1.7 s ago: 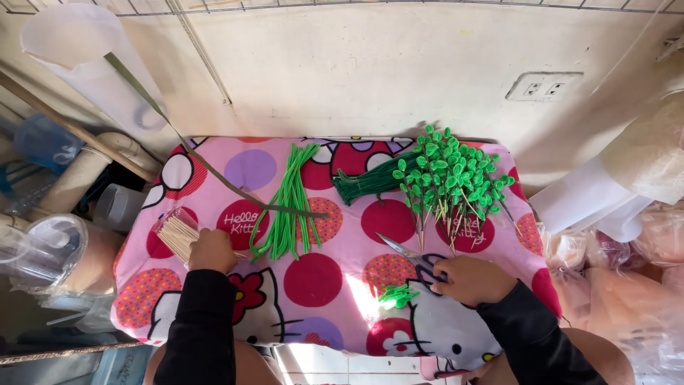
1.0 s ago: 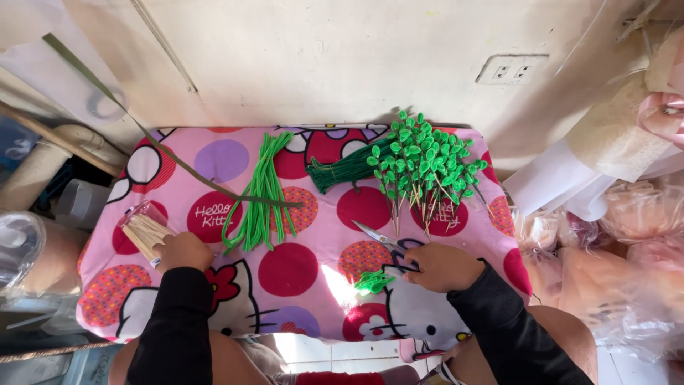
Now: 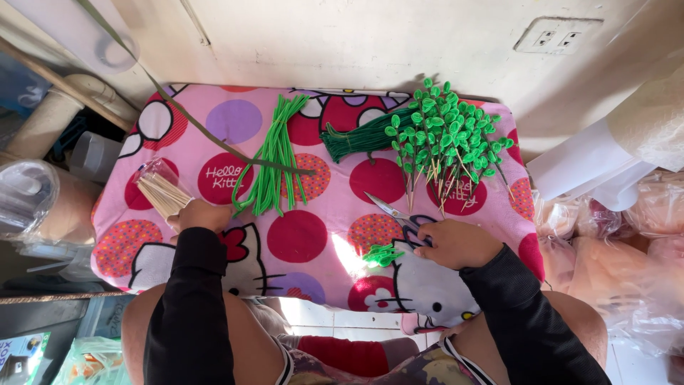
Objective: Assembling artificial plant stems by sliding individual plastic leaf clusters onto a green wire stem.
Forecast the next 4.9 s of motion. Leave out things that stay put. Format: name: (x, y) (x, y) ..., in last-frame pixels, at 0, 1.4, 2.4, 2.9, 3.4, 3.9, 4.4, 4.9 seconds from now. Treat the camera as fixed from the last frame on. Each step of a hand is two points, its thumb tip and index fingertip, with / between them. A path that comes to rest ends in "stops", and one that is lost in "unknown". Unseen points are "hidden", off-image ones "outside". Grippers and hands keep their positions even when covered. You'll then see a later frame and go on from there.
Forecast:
wooden skewer: hidden (378, 243) (328, 224) (343, 216) (329, 220) (337, 218) (342, 233) (359, 231)
green pipe-cleaner leaf: hidden hidden hidden (366, 242) (348, 231) (355, 240) (385, 249) (381, 210)
left hand: (228, 211)/(212, 213) (341, 292)/(332, 298) (339, 248)/(345, 236) (346, 232)/(353, 225) (357, 235)/(353, 233) (365, 240)/(361, 241) (365, 251)/(361, 254) (355, 233)/(364, 250)
right hand: (418, 250)/(420, 239) (371, 236)/(367, 255) (384, 250)/(386, 247) (376, 245)/(371, 243) (358, 247)/(356, 254) (368, 255)/(363, 254) (361, 265)/(349, 247) (381, 218)/(379, 202)

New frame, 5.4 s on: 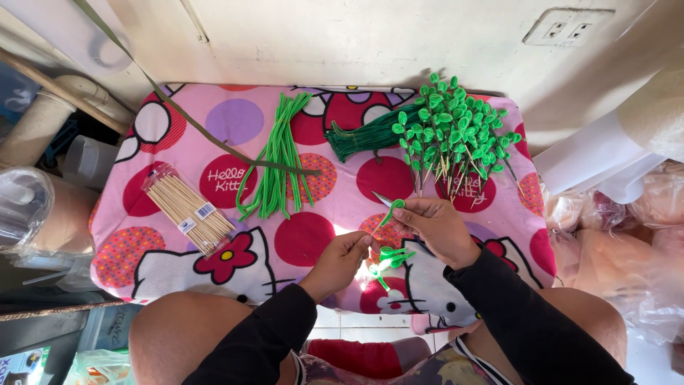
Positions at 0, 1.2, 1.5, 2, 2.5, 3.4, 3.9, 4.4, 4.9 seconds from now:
wooden skewer: (370, 236) (335, 254) (332, 255) (332, 255) (329, 257) (343, 248) (325, 249) (317, 250) (249, 217)
green pipe-cleaner leaf: (395, 207) (379, 216) (377, 216) (376, 218) (383, 233) (383, 231) (381, 230) (377, 232) (297, 173)
olive green floral tape strip: (187, 117) (187, 117) (187, 117) (187, 117) (187, 117) (187, 117) (187, 117) (187, 117) (172, 107)
left hand: (368, 236)/(378, 251) (369, 232)/(367, 221) (365, 230)/(366, 223) (362, 231)/(365, 238) (367, 244)/(364, 250) (367, 239)/(375, 235) (366, 237)/(370, 235) (363, 237)/(367, 236) (286, 184)/(290, 183)
right hand: (392, 212)/(390, 210) (373, 219)/(374, 226) (371, 220)/(372, 223) (368, 220)/(368, 223) (378, 236)/(375, 231) (378, 239)/(372, 233) (377, 236)/(369, 230) (369, 235)/(364, 231) (313, 174)/(323, 163)

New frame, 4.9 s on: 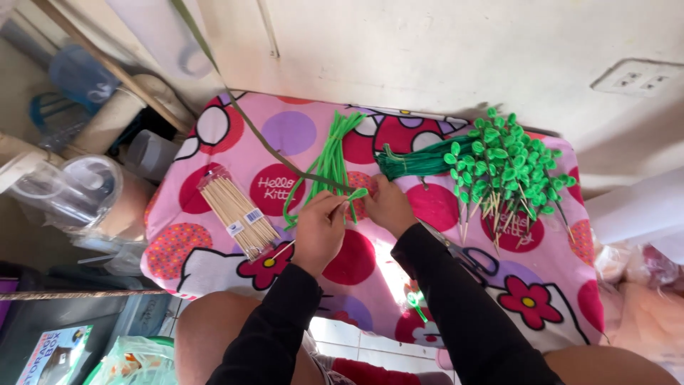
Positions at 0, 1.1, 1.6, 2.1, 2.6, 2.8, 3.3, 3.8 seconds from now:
wooden skewer: (307, 231) (329, 237) (338, 240) (353, 252) (360, 257) (367, 267) (363, 264) (338, 234)
green pipe-cleaner leaf: (358, 194) (382, 210) (387, 216) (401, 223) (408, 231) (421, 249) (416, 248) (381, 208)
olive green floral tape strip: (246, 118) (305, 160) (315, 172) (297, 136) (294, 125) (292, 121) (297, 128) (331, 174)
left hand: (345, 203)/(349, 202) (371, 217)/(380, 212) (374, 225)/(383, 212) (394, 233)/(401, 224) (402, 240)/(411, 233) (412, 252)/(420, 244) (405, 250)/(413, 245) (370, 218)/(377, 203)
right hand: (363, 193)/(372, 183) (493, 300)/(497, 312) (545, 340)/(542, 342) (383, 259)/(402, 226) (407, 242)/(398, 246) (401, 244)/(396, 250) (415, 254)/(410, 265) (486, 296)/(496, 317)

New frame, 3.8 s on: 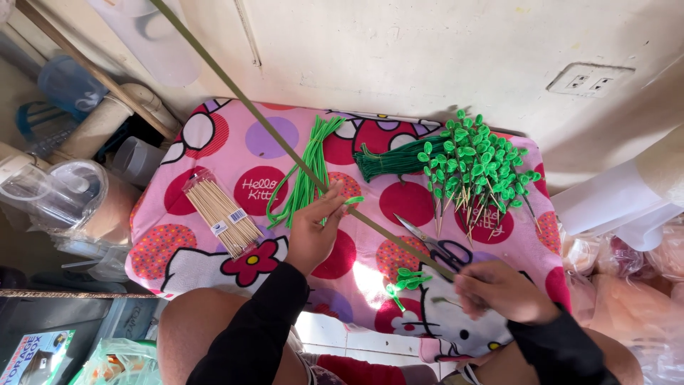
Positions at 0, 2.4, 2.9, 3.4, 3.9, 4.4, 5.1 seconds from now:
wooden skewer: (314, 226) (260, 208) (259, 209) (276, 215) (351, 258) (359, 267) (349, 262)
green pipe-cleaner leaf: (354, 200) (288, 172) (284, 172) (305, 179) (383, 224) (403, 239) (407, 243)
olive green floral tape strip: (299, 161) (317, 202) (320, 208) (311, 180) (278, 147) stops
left hand: (344, 209)/(350, 195) (281, 183)/(279, 175) (276, 183)/(274, 175) (296, 191)/(300, 179) (376, 237)/(377, 233) (390, 246)/(392, 244) (392, 250)/(397, 242)
right hand: (454, 281)/(464, 300) outside unknown

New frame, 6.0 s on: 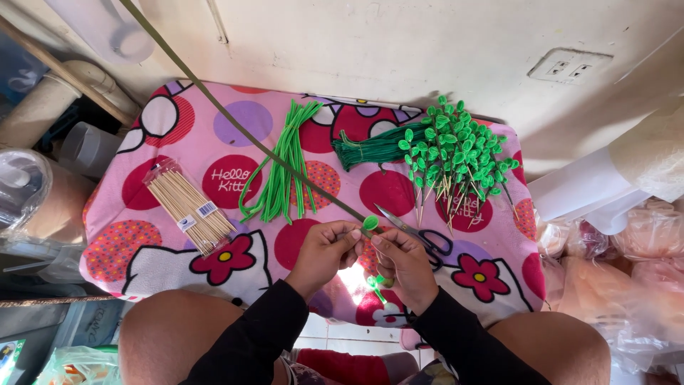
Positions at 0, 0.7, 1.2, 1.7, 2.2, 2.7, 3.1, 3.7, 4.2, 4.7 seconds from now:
wooden skewer: (344, 249) (355, 268) (349, 263) (359, 270) (351, 253) (355, 272) (353, 258) (368, 264) stops
green pipe-cleaner leaf: (371, 222) (381, 238) (372, 224) (387, 231) (381, 219) (393, 235) (386, 226) (392, 223) stops
left hand: (359, 231)/(367, 236) (377, 247)/(384, 253) (365, 237)/(374, 244) (378, 246)/(382, 250) (366, 236)/(374, 238) (376, 244)/(381, 254) (374, 240)/(379, 247) (382, 246)/(385, 252) (381, 250)/(385, 253) (383, 256)/(385, 253)
right hand: (373, 238)/(374, 245) (371, 243)/(368, 237) (375, 234)/(368, 228) (373, 237)/(370, 236) (382, 235)/(369, 230) (378, 244)/(370, 240) (381, 234)/(369, 227) (376, 234)/(374, 238) (381, 234)/(383, 244) (380, 238)/(387, 250)

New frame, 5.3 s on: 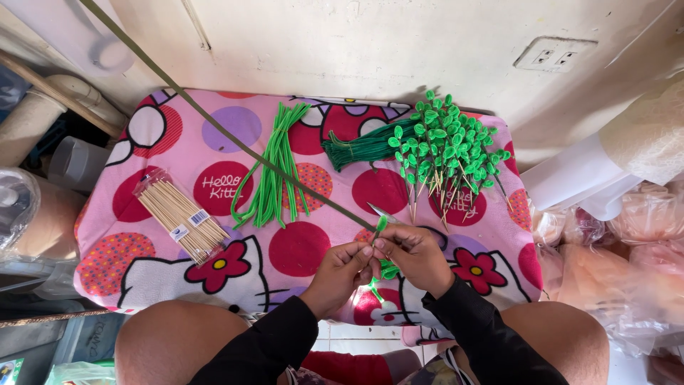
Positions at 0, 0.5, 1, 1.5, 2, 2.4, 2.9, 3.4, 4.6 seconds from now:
wooden skewer: (360, 268) (367, 273) (354, 261) (349, 246) (344, 242) (345, 242) (352, 247) stops
green pipe-cleaner leaf: (382, 224) (384, 224) (380, 219) (362, 207) (356, 205) (356, 206) (368, 212) (368, 210) (373, 217)
green pipe-cleaner leaf: hidden hidden hidden (382, 262) (382, 261) (380, 257) (386, 227) (385, 232) (380, 217)
left hand: (371, 250)/(382, 258) (375, 257)/(386, 264) (369, 250)/(371, 258) (356, 239)/(360, 243) (351, 235)/(354, 239) (351, 238)/(354, 242) (360, 242)/(363, 245) (364, 242)/(364, 242) (363, 243)/(376, 246)
right hand: (374, 243)/(373, 253) (371, 243)/(385, 259) (367, 240)/(371, 250) (410, 226)/(408, 224) (384, 266)/(386, 257) (384, 262)/(381, 255) (389, 221)/(382, 209) (390, 226)/(381, 223) (380, 218)/(376, 217)

